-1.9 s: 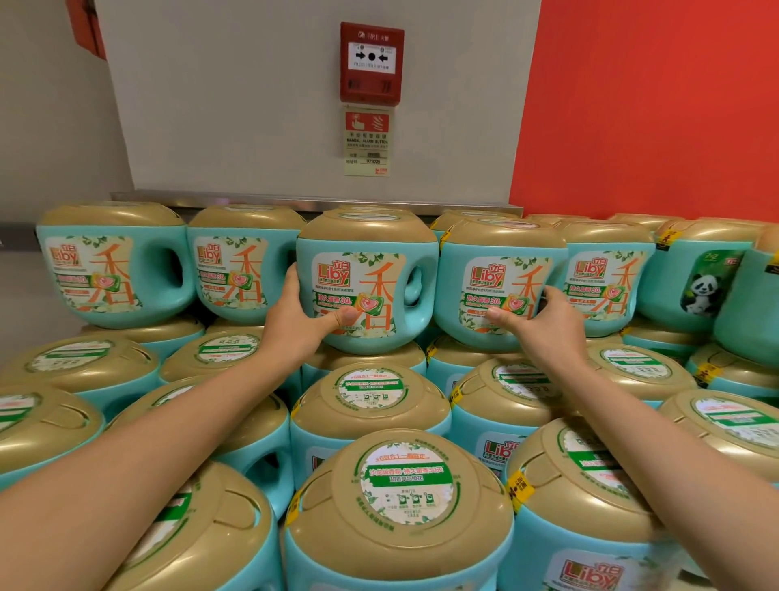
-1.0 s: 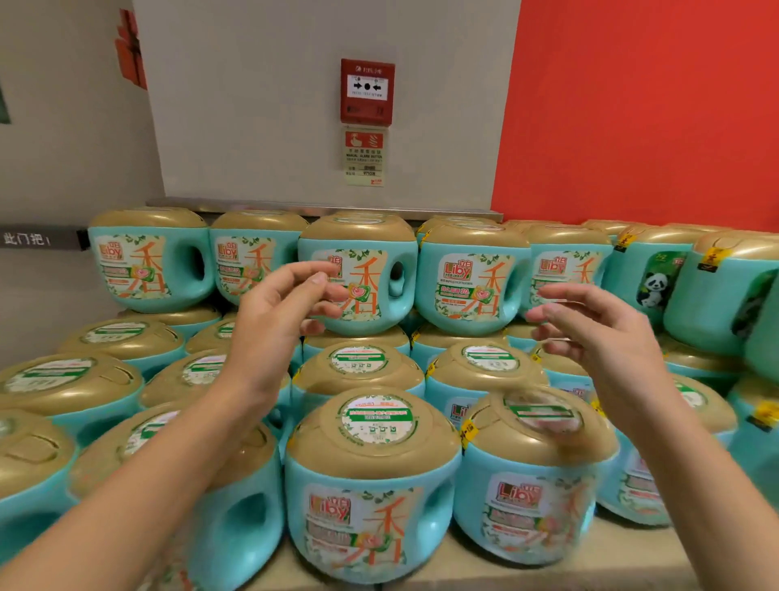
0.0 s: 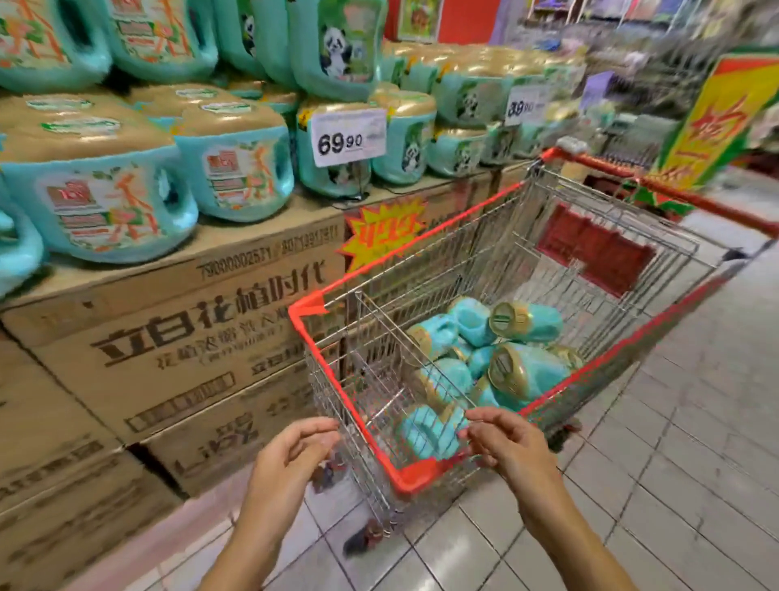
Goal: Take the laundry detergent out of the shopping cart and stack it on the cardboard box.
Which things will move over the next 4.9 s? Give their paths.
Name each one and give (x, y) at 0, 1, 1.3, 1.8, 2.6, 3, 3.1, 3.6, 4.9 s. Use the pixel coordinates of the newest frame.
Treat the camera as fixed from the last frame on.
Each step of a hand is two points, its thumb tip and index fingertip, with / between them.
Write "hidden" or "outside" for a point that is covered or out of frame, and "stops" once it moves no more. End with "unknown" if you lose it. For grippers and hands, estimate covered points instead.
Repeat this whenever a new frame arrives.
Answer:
teal detergent tub with gold lid: (526, 322) (526, 322) (523, 313) (527, 306) (556, 284) (536, 295) (526, 308) (534, 420) outside
left hand: (336, 440)/(346, 429) (481, 318)/(485, 314) (487, 324)/(489, 317) (504, 328)/(503, 325) (530, 280)/(517, 286) (526, 284)/(495, 292) (524, 294)/(489, 304) (564, 431)/(505, 466) outside
right hand: (475, 428)/(469, 419) (550, 301)/(548, 297) (535, 322)/(532, 314) (528, 314)/(537, 313) (573, 246)/(571, 260) (540, 257)/(544, 272) (525, 263)/(530, 281) (495, 346)/(510, 372) outside

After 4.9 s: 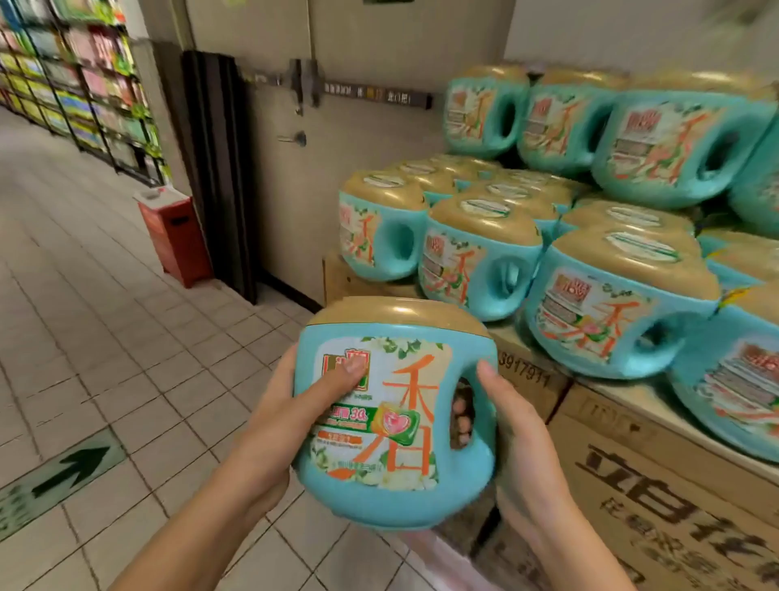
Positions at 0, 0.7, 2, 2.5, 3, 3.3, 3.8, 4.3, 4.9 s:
teal detergent tub with gold lid: (397, 412) (446, 116) (528, 117) (530, 119) (532, 120) (533, 121) (532, 120) (470, 90) hidden
left hand: (358, 377)/(350, 346) (422, 113)/(443, 86) (516, 125)/(515, 97) (516, 128)/(506, 107) (515, 126)/(515, 106) (512, 124)/(501, 106) (513, 130)/(494, 100) (480, 167)/(484, 158) outside
right hand: (471, 371)/(449, 399) (470, 125)/(500, 104) (622, 104)/(688, 79) (642, 143)/(715, 137) (648, 146)/(712, 139) (646, 146)/(705, 139) (648, 145)/(713, 139) (699, 242)/(693, 228) outside

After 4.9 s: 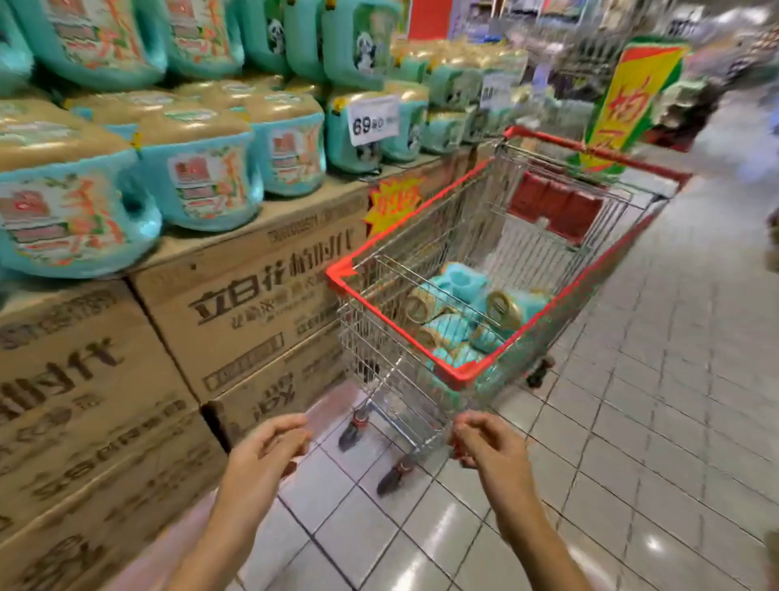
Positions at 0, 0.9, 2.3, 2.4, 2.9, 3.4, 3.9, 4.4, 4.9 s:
teal detergent tub with gold lid: (516, 311) (516, 311) (510, 296) (509, 287) (505, 226) (522, 209) (525, 206) (528, 203) (536, 218)
left hand: (314, 431)/(324, 424) (487, 266)/(494, 261) (500, 302)/(488, 300) (494, 286)/(484, 287) (492, 228)/(475, 235) (527, 201)/(489, 219) (506, 205)/(481, 214) (508, 202)/(495, 215) (530, 211)/(498, 224)
right hand: (459, 432)/(456, 433) (582, 263)/(580, 254) (510, 284)/(506, 298) (506, 276)/(504, 288) (518, 226)/(508, 218) (538, 209)/(515, 213) (528, 204)/(520, 182) (537, 191)/(525, 186) (533, 201)/(513, 210)

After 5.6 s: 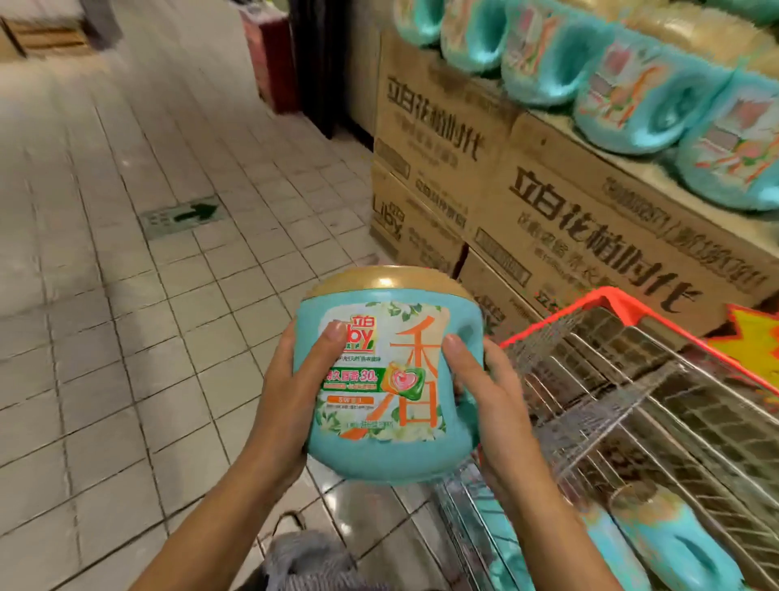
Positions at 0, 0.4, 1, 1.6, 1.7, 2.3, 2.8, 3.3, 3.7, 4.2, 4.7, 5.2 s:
teal detergent tub with gold lid: (389, 374) (273, 246) (313, 74) outside outside outside outside outside outside outside outside outside
left hand: (334, 327)/(336, 317) (234, 210)/(252, 219) (287, 42)/(300, 65) outside outside outside outside outside outside outside outside outside
right hand: (432, 342)/(432, 335) (312, 216)/(321, 226) (343, 57)/(353, 75) outside outside outside outside outside outside outside outside outside

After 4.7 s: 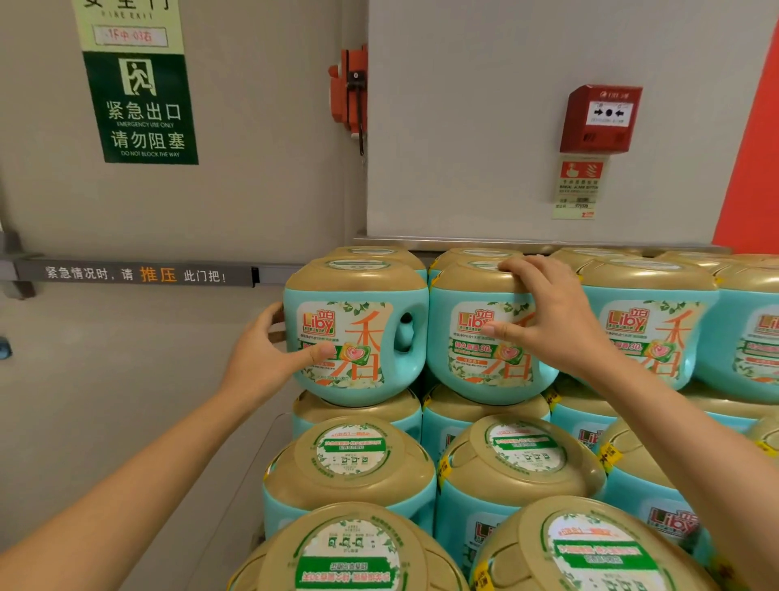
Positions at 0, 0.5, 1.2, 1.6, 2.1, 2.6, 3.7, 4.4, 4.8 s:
left hand: (333, 348)/(292, 301) (304, 353)/(306, 327) outside unknown
right hand: (481, 326)/(500, 263) (561, 326)/(565, 288) unknown

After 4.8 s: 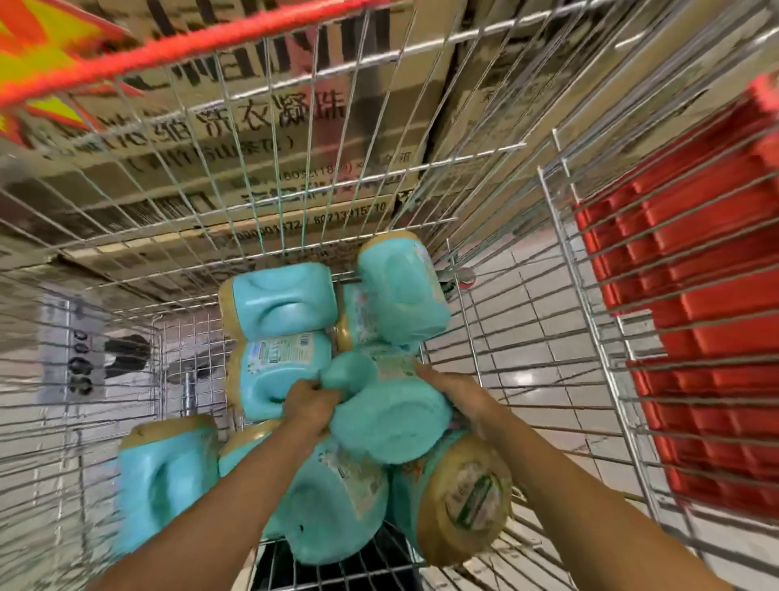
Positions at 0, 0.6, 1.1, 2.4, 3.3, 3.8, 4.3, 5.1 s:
teal detergent tub with gold lid: (387, 406) (295, 411) hidden hidden hidden hidden hidden hidden
left hand: (349, 396)/(340, 397) (212, 398)/(209, 401) unknown
right hand: (414, 365)/(416, 386) (371, 418)/(389, 337) unknown

